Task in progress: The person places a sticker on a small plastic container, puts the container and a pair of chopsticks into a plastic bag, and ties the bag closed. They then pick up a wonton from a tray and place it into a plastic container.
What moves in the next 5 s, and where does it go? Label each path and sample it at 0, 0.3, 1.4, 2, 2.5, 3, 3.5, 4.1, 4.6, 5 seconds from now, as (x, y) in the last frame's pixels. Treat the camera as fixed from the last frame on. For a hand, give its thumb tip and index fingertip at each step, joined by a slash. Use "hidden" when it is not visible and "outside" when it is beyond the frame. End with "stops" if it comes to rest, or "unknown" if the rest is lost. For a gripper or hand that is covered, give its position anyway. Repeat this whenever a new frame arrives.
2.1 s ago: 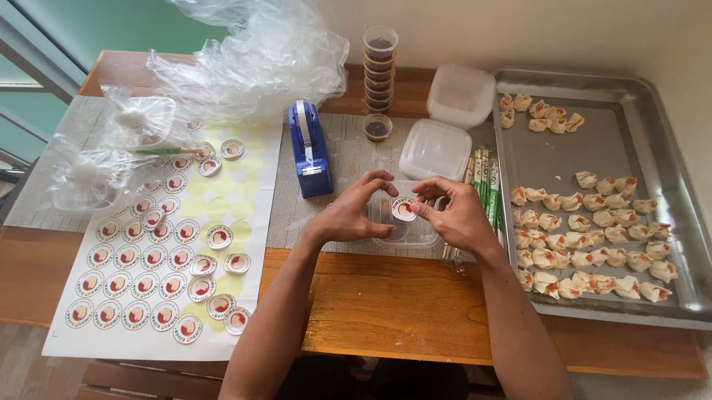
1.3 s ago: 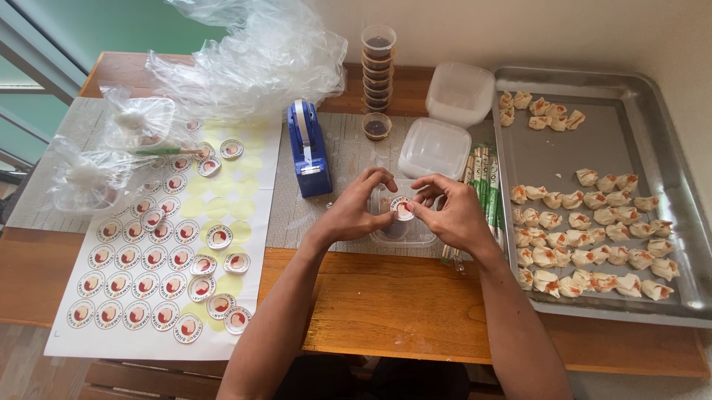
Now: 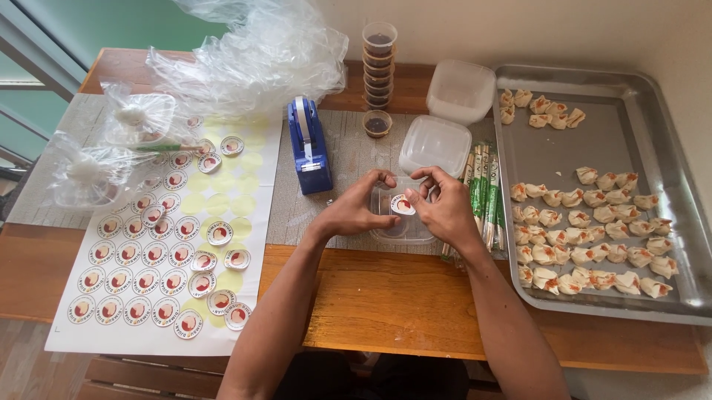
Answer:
left hand: (397, 221)/(393, 188) (401, 203)/(396, 189) (399, 214)/(397, 203) (402, 216)/(400, 201) (403, 216)/(400, 200) (399, 209)/(400, 200) (400, 216)/(399, 200) (396, 216)/(400, 199) (393, 208)/(400, 200) (392, 207)/(400, 197)
right hand: (407, 194)/(411, 180) (409, 193)/(411, 178) (403, 217)/(412, 182) (413, 205)/(414, 178) (408, 192)/(413, 179) (408, 197)/(411, 182) (406, 216)/(411, 182) (415, 201)/(412, 179) (413, 198)/(413, 180) (401, 218)/(410, 184)

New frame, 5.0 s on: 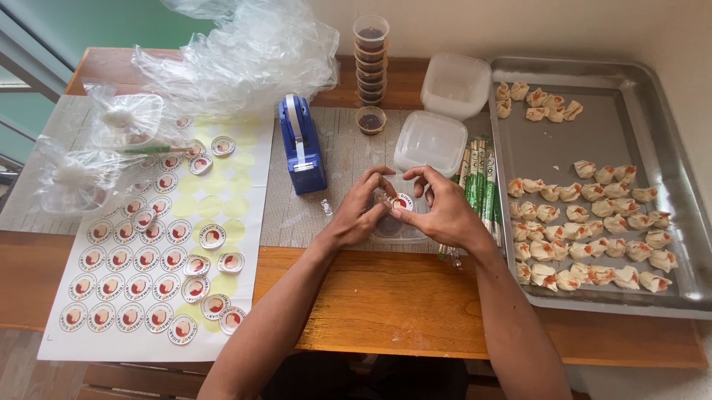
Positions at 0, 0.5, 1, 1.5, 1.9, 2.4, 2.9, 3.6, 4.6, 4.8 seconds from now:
left hand: (387, 206)/(395, 196) (389, 211)/(392, 197) (380, 205)/(389, 181) (376, 201)/(383, 181) (377, 201)/(385, 180) (377, 202)/(385, 180) (378, 201)/(384, 178) (377, 199)/(382, 177) (325, 132)/(327, 129) (293, 83)/(290, 78)
right hand: (396, 217)/(405, 182) (409, 196)/(408, 179) (397, 203)/(395, 194) (411, 207)/(407, 203) (402, 212)/(392, 197) (407, 207)/(402, 199) (409, 207)/(401, 196) (399, 208)/(394, 195) (396, 213)/(397, 212) (397, 213)/(398, 214)

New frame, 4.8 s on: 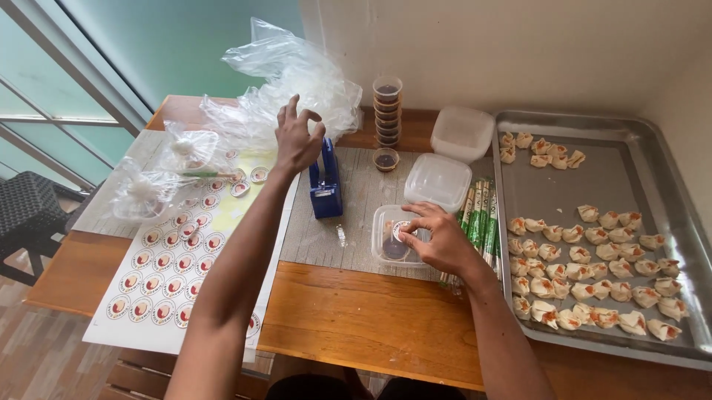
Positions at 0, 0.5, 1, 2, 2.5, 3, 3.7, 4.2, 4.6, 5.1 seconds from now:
clear plastic bag: (278, 61) (277, 45) (360, 122) (379, 180) (380, 174) (408, 152) (403, 203) (399, 199) (394, 202) (405, 199)
left hand: (321, 125)/(320, 121) (306, 90)/(298, 60) (387, 172)/(367, 161) (338, 167)/(348, 179) (400, 206)/(385, 169) (357, 178)/(357, 159) (337, 163)/(353, 184) (382, 218)/(369, 179) (388, 221)/(336, 138) (376, 196)/(372, 193)
right hand: (400, 237)/(401, 238) (400, 238)/(402, 240) (410, 213)/(401, 207) (450, 202)/(458, 182) (416, 216)/(419, 189) (479, 192)/(465, 185) (485, 187)/(476, 201) (452, 216)/(455, 172) (451, 223)/(450, 164) (458, 218)/(459, 203)

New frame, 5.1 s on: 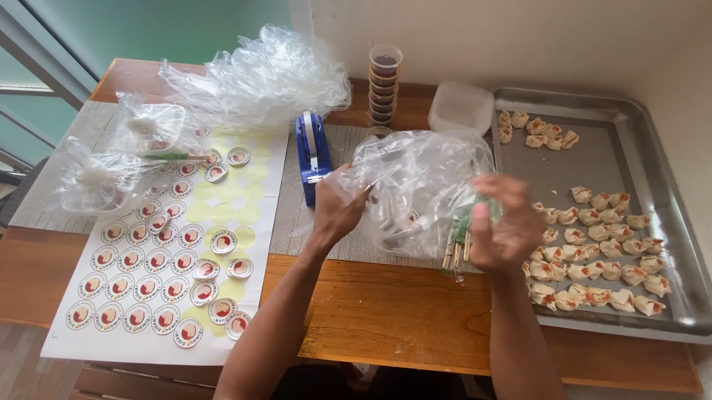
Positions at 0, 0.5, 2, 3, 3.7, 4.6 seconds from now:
small clear lidded plastic container with food: (405, 223) (405, 223) (405, 223) (405, 223) (405, 226) (437, 240)
round red and white logo sticker: (408, 218) (408, 218) (408, 218) (408, 218) (408, 220) (447, 230)
clear plastic bag: (417, 189) (407, 187) (404, 189) (413, 204) (383, 146) (413, 238)
left hand: (379, 183)/(373, 179) (358, 173)/(339, 161) (349, 185)/(340, 131) (368, 196)/(368, 187) (311, 151)/(307, 135) (377, 211)/(385, 183)
right hand: (474, 209)/(477, 194) (416, 220)/(420, 197) (453, 228)/(423, 190) (395, 233)/(414, 185) (410, 271)/(417, 203) (451, 302)/(441, 218)

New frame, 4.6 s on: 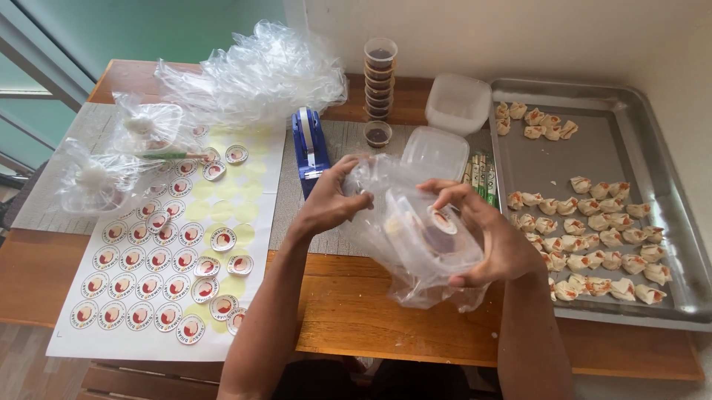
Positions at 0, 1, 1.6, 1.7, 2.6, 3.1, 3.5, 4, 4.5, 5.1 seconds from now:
small clear lidded plastic container with food: (432, 231) (402, 226) (399, 223) (400, 224) (404, 225) (399, 227) (387, 226) (401, 231) (411, 225) (382, 215)
round red and white logo sticker: (442, 221) (397, 219) (392, 219) (394, 218) (397, 219) (392, 220) (385, 218) hidden hidden (378, 206)
clear plastic bag: (409, 231) (392, 224) (384, 206) (388, 208) (405, 221) (392, 217) (387, 238) (407, 238) (417, 221) (433, 210)
left hand: (373, 205)/(380, 176) (349, 208)/(367, 148) (345, 189)/(342, 126) (334, 186)/(314, 108) (378, 183)/(371, 195) (352, 168)/(362, 195) (360, 242)/(375, 215) (377, 228)/(385, 194) (383, 221)/(385, 186) (377, 209)/(385, 185)
right hand: (448, 293)/(436, 210) (390, 268)/(397, 211) (384, 251)/(396, 207) (391, 251)/(402, 207) (393, 246)/(403, 207) (391, 265)/(397, 205) (396, 234)/(399, 203) (442, 258)/(420, 201) (443, 219)/(430, 205) (493, 162)/(519, 156)

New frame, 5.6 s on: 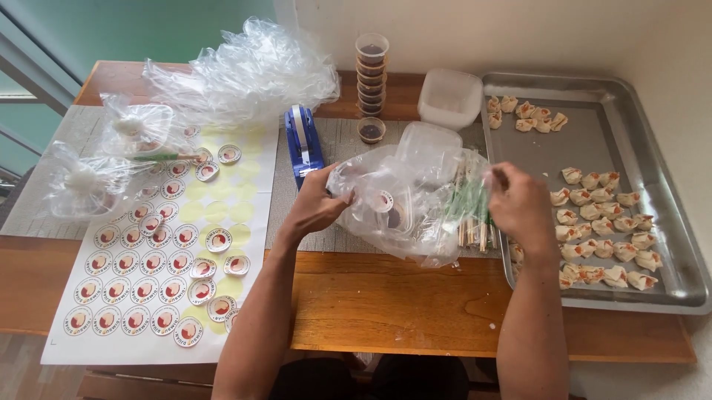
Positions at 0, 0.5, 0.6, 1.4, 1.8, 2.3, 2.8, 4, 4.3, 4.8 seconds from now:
clear plastic bag: (407, 203) (400, 210) (400, 209) (395, 213) (385, 213) (372, 208) (376, 208) (377, 220) (382, 218) (384, 219)
pair of chopsticks in green and white wrapper: hidden hidden hidden (540, 122) (520, 126) (396, 123) (399, 148) (386, 199) (388, 196) (374, 177)
left hand: (362, 193)/(365, 185) (338, 202)/(353, 179) (331, 205)/(349, 176) (353, 185)/(356, 175) (316, 163)/(346, 160) (300, 160)/(335, 148) (300, 158)/(333, 147) (317, 156)/(314, 145) (316, 160)/(311, 141) (313, 170)/(326, 145)
right hand: (487, 186)/(483, 181) (465, 208)/(476, 204) (471, 210)/(477, 209) (513, 159)/(515, 140) (490, 165)/(493, 150) (371, 180)/(374, 149) (388, 177)/(385, 159) (381, 210)/(381, 195) (394, 201)/(391, 205) (380, 192)/(370, 176)

